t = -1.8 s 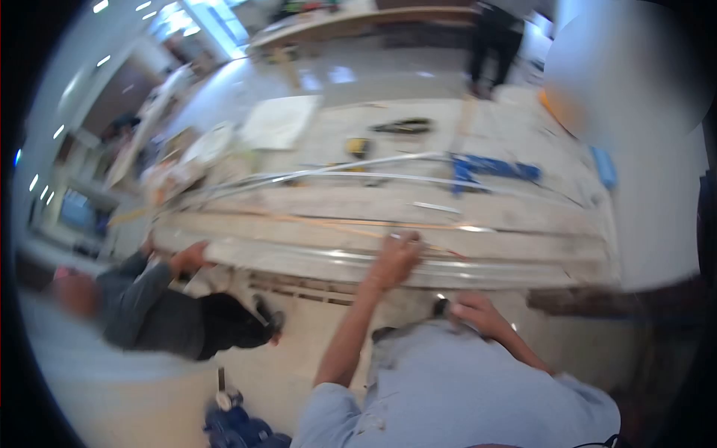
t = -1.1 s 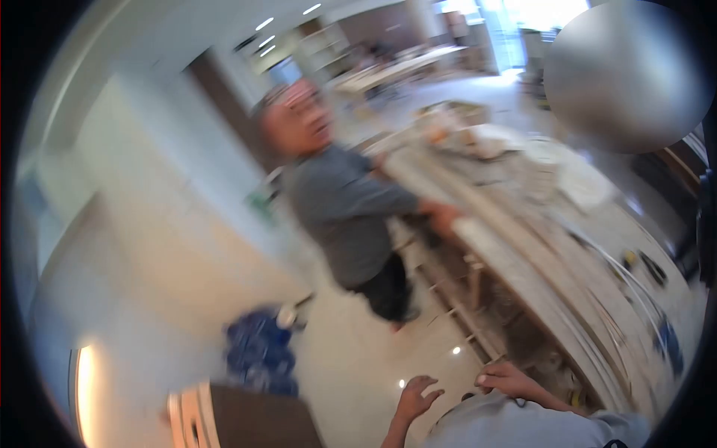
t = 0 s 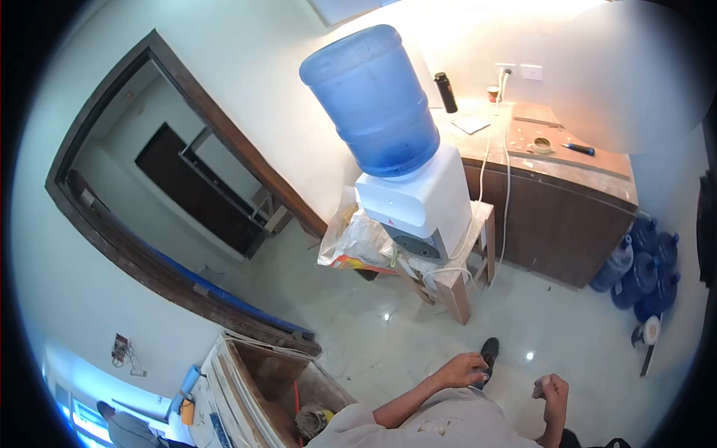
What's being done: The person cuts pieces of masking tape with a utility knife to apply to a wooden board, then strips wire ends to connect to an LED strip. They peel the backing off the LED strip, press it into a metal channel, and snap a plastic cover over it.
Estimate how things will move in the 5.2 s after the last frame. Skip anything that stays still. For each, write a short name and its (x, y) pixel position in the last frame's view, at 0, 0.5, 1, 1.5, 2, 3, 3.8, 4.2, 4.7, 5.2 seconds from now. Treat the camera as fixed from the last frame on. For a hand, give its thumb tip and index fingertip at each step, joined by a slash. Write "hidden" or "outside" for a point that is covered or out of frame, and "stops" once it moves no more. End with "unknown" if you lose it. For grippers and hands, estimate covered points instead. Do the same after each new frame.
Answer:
masking tape roll: (541, 146) (541, 146) (543, 142) (546, 144) (555, 148) (549, 176) (552, 170) stops
left hand: (484, 375)/(485, 366) (536, 258)/(537, 248) (551, 154)/(552, 146) (552, 143)/(551, 140) (559, 145)/(557, 145) (548, 154)/(548, 158) (551, 147)/(550, 155) stops
right hand: (545, 376)/(539, 384) (551, 275)/(551, 281) (580, 198)/(580, 208) (579, 145)/(578, 148) (561, 135)/(558, 134) (550, 146)/(551, 146) (559, 142)/(558, 139) (573, 147)/(568, 142) (565, 148)/(558, 145) (564, 149)/(557, 147)

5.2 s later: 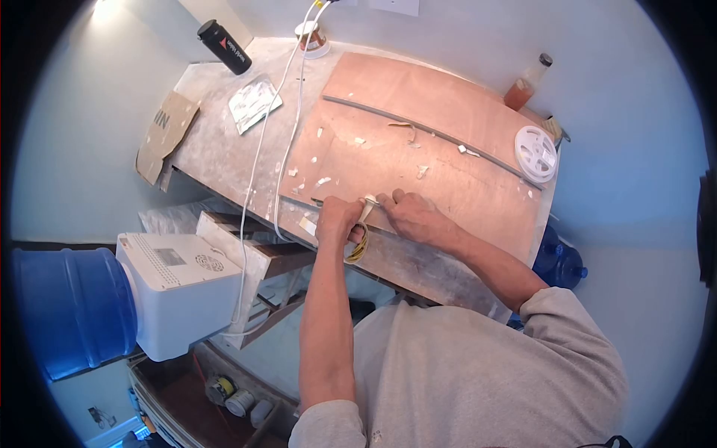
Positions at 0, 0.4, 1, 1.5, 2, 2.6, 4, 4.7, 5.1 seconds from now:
masking tape roll: (355, 243) (356, 242) (361, 239) (359, 243) (349, 253) (335, 264) (200, 390) hidden hidden
blue and black utility knife: (399, 211) (396, 211) (400, 212) (398, 216) (425, 212) hidden outside hidden hidden
small piece of masking tape: hidden hidden hidden hidden hidden hidden (218, 406) (185, 419) (162, 408)
left hand: (363, 198)/(358, 218) (363, 198)/(357, 217) (362, 198)/(355, 217) (361, 197)/(353, 217) (360, 207)/(358, 218) (353, 209)/(349, 220) (222, 407)/(220, 403) (188, 421)/(187, 420) (168, 422)/(167, 420)
right hand: (394, 211)/(384, 195) (392, 211)/(382, 194) (394, 214)/(384, 198) (399, 218)/(387, 202) (423, 210)/(415, 188) (379, 193)/(367, 184) (211, 403)/(212, 402) (187, 421)/(186, 419) (162, 408)/(161, 408)

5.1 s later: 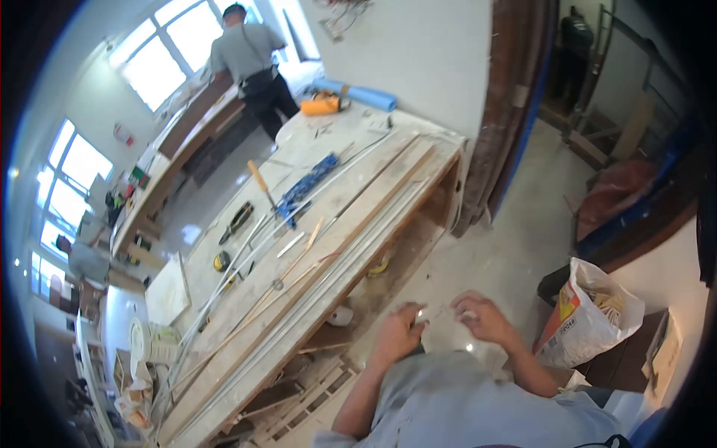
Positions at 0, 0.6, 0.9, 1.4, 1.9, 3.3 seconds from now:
small piece of masking tape: (459, 317) (424, 234) (417, 234) hidden hidden (311, 274)
LED strip with red wires: (260, 312) (260, 312) (260, 312) hidden hidden (317, 313)
left hand: (424, 320)/(423, 309) (419, 173)/(453, 162) (507, 174)/(529, 158) (331, 268)/(322, 250) (319, 278)/(311, 266) (305, 275)/(312, 272)
right hand: (459, 316)/(458, 311) (424, 234)/(425, 233) (420, 235)/(420, 232) (421, 254)/(422, 254) (389, 287)/(397, 290) (318, 272)/(318, 274)

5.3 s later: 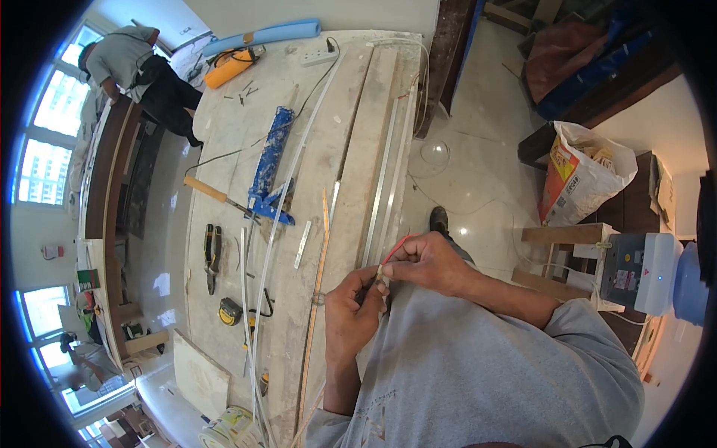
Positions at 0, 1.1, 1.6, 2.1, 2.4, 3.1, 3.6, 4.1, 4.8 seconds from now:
small piece of masking tape: (382, 272) hidden hidden hidden hidden hidden hidden (300, 270) (310, 274)
LED strip with red wires: (380, 311) (293, 422) (286, 429) (283, 435) (282, 441) (285, 425) (282, 414) (255, 408) (268, 414)
left hand: (380, 282)/(381, 269) (369, 274)/(367, 263) (349, 269)/(340, 267) (333, 270)/(326, 268) (331, 266)/(324, 264) (304, 265)/(297, 269) (293, 271)/(292, 271) (298, 281)/(290, 268) (307, 283)/(299, 264)
right hand: (386, 267)/(387, 267) (375, 255)/(375, 253) (353, 257)/(354, 253) (335, 270)/(337, 262) (339, 268)/(336, 262) (320, 247)/(314, 241) (310, 246)/(304, 238) (313, 268)/(300, 259) (317, 271)/(312, 265)

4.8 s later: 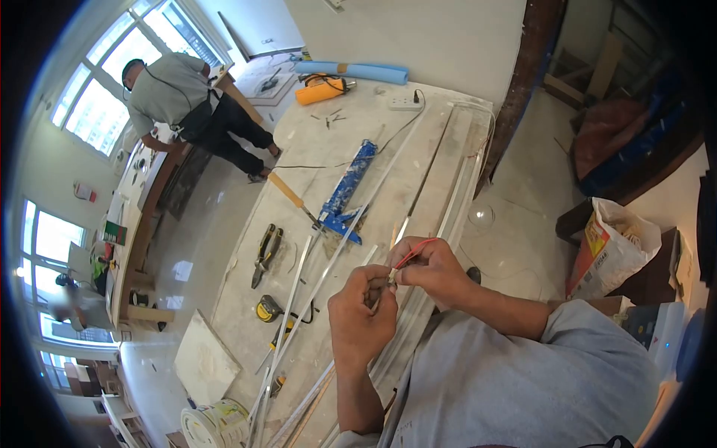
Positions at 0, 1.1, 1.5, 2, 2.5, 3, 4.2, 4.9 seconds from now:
small piece of masking tape: (392, 278) (410, 283) (400, 277) (399, 279) (395, 276) (396, 277) (399, 278) hidden
LED strip with red wires: (310, 398) (324, 402) (331, 401) (335, 399) (333, 392) (333, 393) (329, 395) (289, 432)
left hand: (387, 285)/(385, 268) (402, 286)/(400, 272) (398, 275)/(395, 276) (396, 271)/(394, 277) (387, 266)/(387, 265) (384, 271)/(388, 267) (389, 278)/(394, 272) (393, 290)/(381, 269)
right hand: (399, 276)/(397, 270) (419, 282)/(414, 277) (420, 279)/(409, 269) (407, 281)/(401, 273) (421, 279)/(417, 273) (407, 276)/(402, 280) (408, 276)/(402, 276) (405, 270)/(404, 264)

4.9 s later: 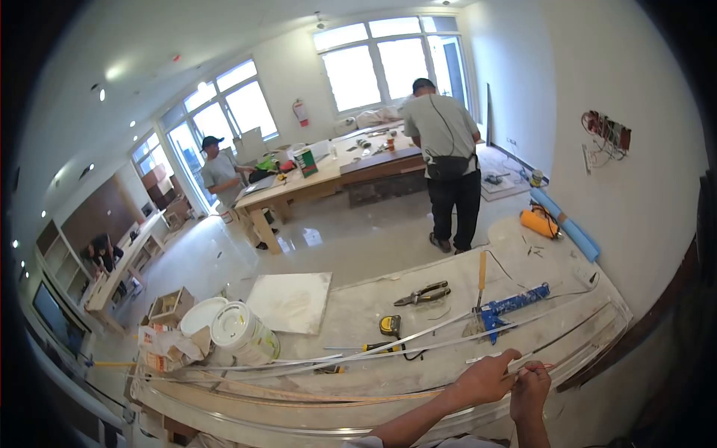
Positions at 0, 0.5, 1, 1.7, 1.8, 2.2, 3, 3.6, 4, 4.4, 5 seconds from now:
LED strip with red wires: (330, 398) (327, 400) (326, 399) (393, 395) (395, 395) (397, 397) (402, 397) (403, 398) (504, 380) hidden hidden
left hand: (513, 373)/(516, 357) (509, 377)/(505, 374) (509, 377)/(505, 374) (506, 375)/(505, 371) (507, 375)/(505, 371) (509, 377)/(507, 372) (510, 376)/(512, 367) (509, 383)/(512, 372) (507, 381)/(506, 372) (501, 378)/(504, 374) (505, 390)/(507, 384)
right hand: (521, 371)/(525, 367) (526, 368)/(527, 366) (525, 364)/(526, 369) (529, 368)/(521, 359) (523, 373)/(521, 362) (519, 375)/(520, 370) (520, 377)/(520, 369) (521, 375)/(521, 373) (518, 374)/(518, 372) (516, 370)/(516, 375) (519, 381)/(513, 386)

